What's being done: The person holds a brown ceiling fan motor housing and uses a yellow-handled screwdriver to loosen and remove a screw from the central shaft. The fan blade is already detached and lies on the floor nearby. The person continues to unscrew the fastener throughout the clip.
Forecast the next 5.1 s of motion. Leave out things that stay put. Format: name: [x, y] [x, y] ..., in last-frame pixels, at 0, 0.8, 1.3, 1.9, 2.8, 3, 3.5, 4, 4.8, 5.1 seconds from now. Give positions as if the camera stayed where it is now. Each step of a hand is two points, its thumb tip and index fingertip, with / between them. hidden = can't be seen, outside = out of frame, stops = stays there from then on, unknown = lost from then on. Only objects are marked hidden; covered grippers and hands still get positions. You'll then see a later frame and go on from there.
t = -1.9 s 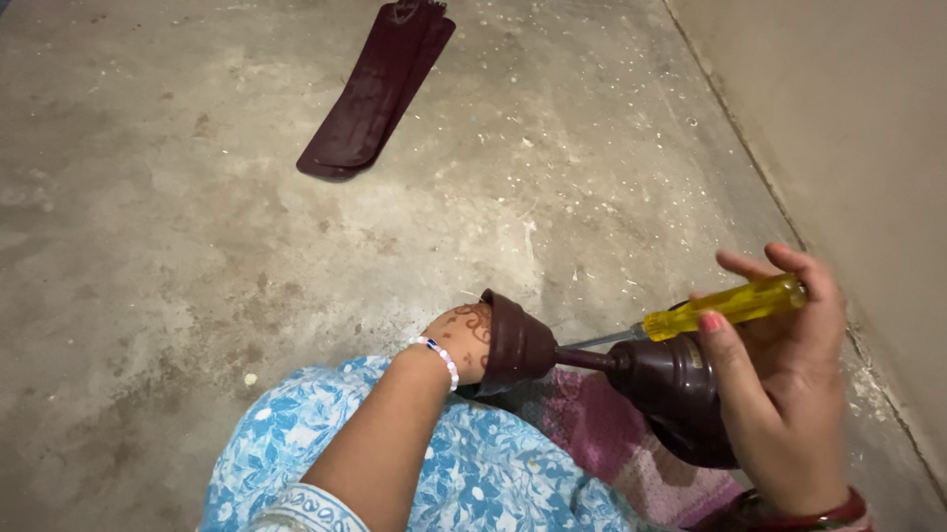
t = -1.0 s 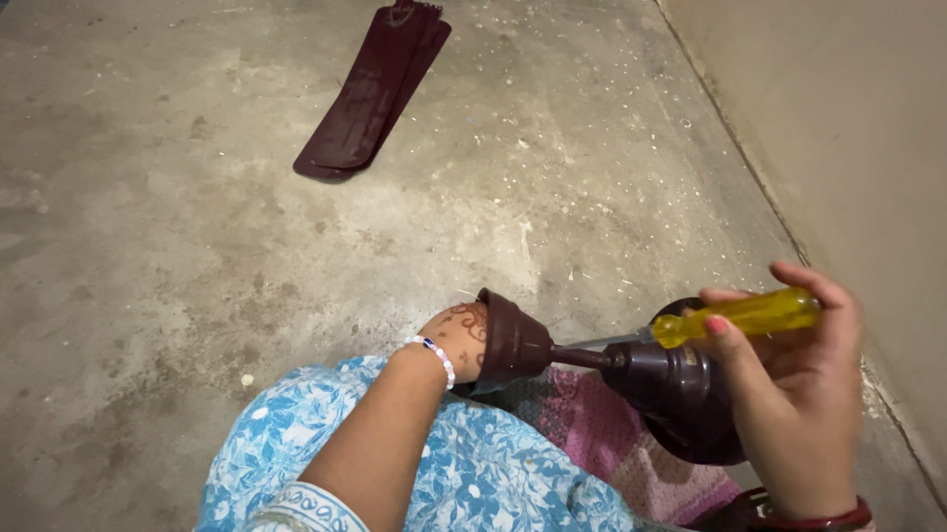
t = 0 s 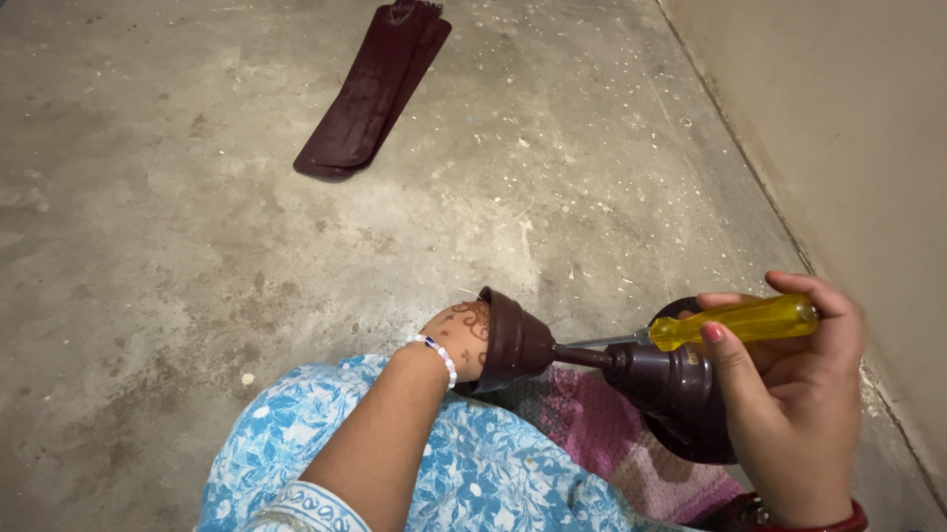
yellow-handled screwdriver: [691, 330] [675, 319] [691, 323] [712, 349] [704, 358] [703, 359] [705, 359] [699, 336] [701, 341] [680, 341]
right hand: [716, 326]/[773, 280] [695, 331]/[725, 281] [728, 316]/[792, 247] [740, 349]/[812, 329] [741, 352]/[803, 345] [740, 354]/[803, 341] [744, 354]/[804, 342] [710, 335]/[784, 306] [738, 337]/[776, 298] [703, 353]/[739, 297]

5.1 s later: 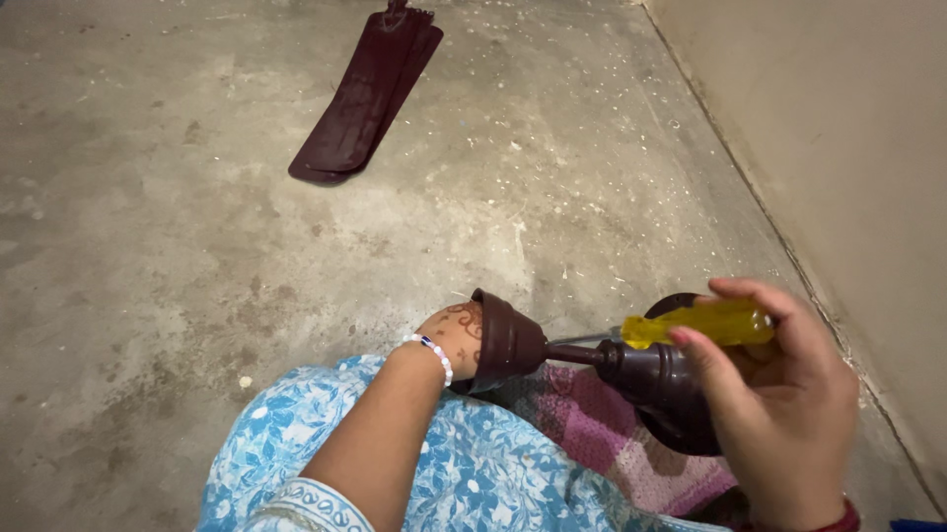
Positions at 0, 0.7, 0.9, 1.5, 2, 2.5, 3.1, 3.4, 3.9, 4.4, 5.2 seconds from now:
yellow-handled screwdriver: [663, 330] [690, 335] [684, 341] [681, 337] [670, 331] [668, 321] [664, 320] [671, 318] [685, 319] [689, 338] [680, 340]
right hand: [685, 339]/[716, 286] [726, 332]/[775, 295] [710, 331]/[767, 307] [705, 327]/[762, 312] [676, 322]/[753, 305] [694, 331]/[723, 289] [708, 318]/[753, 256] [708, 312]/[744, 265] [749, 319]/[776, 274] [760, 318]/[803, 323] [742, 316]/[789, 323]

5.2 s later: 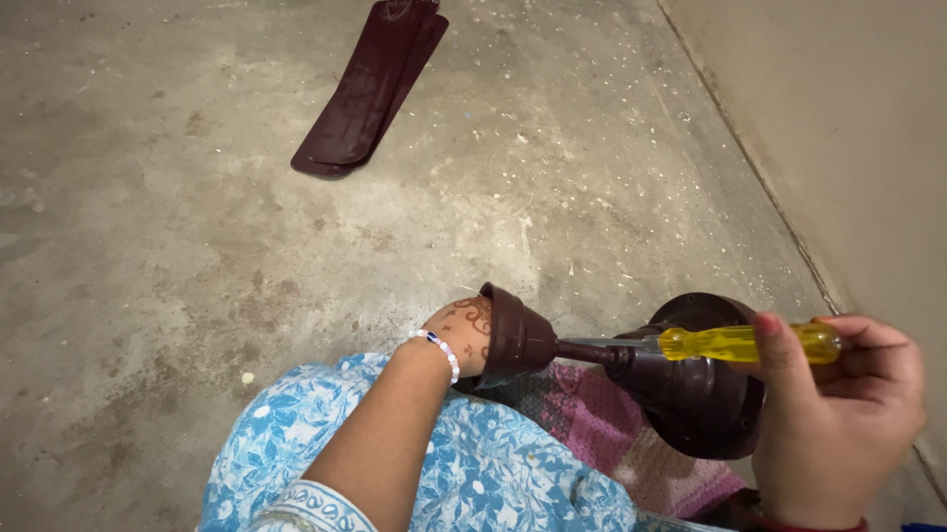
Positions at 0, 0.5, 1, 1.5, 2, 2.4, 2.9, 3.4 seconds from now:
yellow-handled screwdriver: [701, 344] [688, 326] [715, 409] [634, 410] [614, 382] [630, 380] [648, 396] [757, 385]
right hand: [770, 321]/[820, 330] [720, 310]/[783, 318] [748, 317]/[742, 294] [568, 353]/[565, 322] [572, 359]/[578, 330] [590, 353]/[594, 323] [629, 399]/[626, 383] [776, 387]/[773, 365]

